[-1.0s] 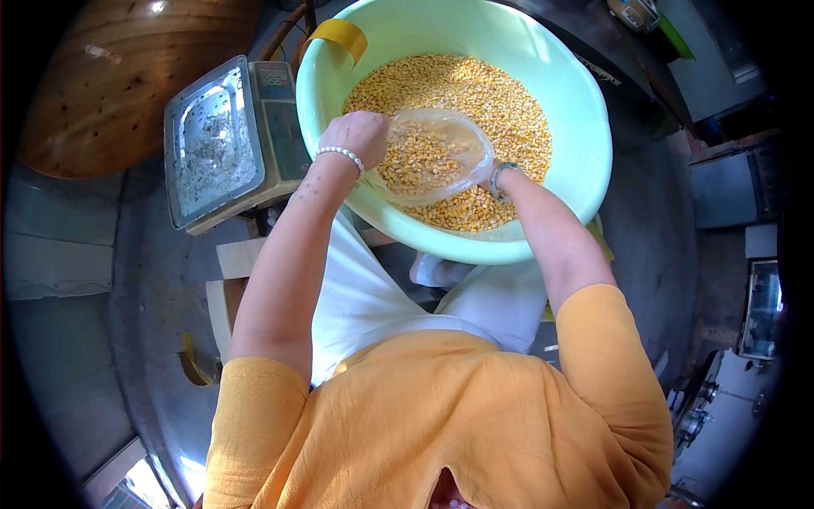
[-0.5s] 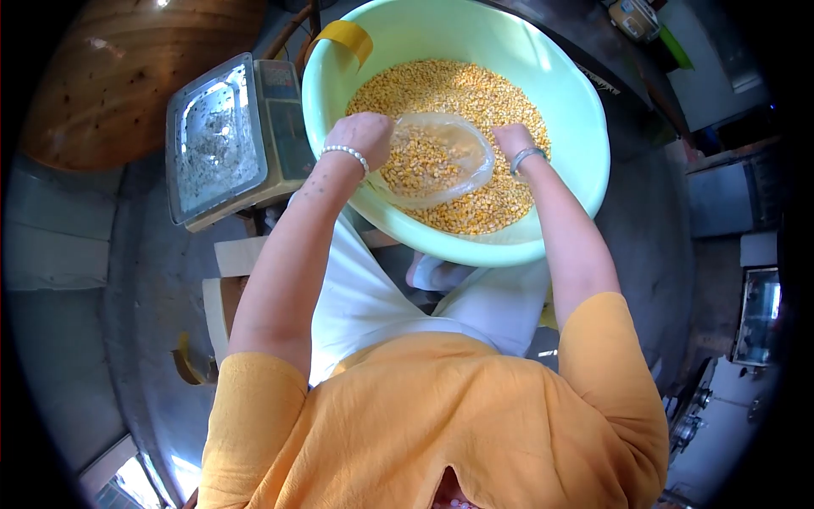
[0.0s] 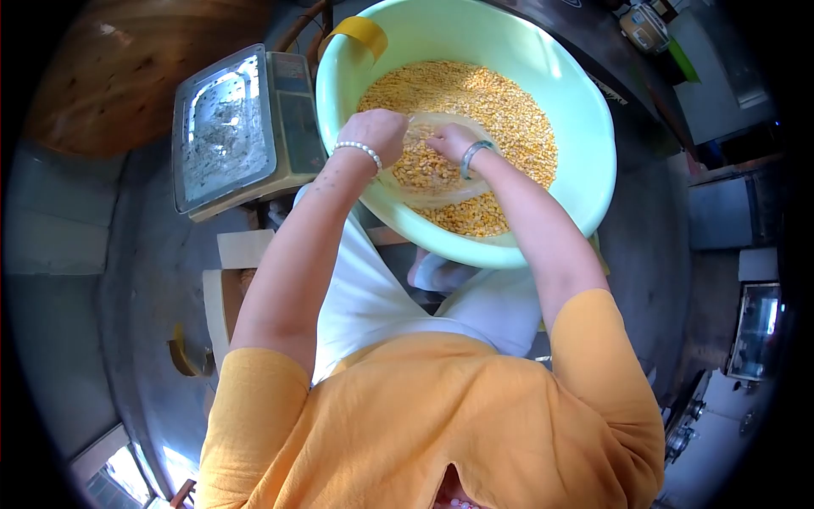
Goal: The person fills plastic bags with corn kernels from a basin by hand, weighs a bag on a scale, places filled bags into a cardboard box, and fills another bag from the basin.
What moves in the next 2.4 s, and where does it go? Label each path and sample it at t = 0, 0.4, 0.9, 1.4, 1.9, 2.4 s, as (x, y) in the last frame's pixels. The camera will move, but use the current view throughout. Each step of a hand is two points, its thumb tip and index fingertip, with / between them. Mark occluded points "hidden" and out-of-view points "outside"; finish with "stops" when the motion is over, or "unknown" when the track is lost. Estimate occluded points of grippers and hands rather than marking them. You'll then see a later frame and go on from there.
clear plastic bag with corn kernels: (430, 163) (433, 161) (445, 158) stops
right hand: (426, 143)/(438, 149) (451, 142)/(453, 143) (434, 199)/(418, 189) (504, 122)/(499, 116) (495, 190)/(502, 182) (490, 197)/(488, 191)

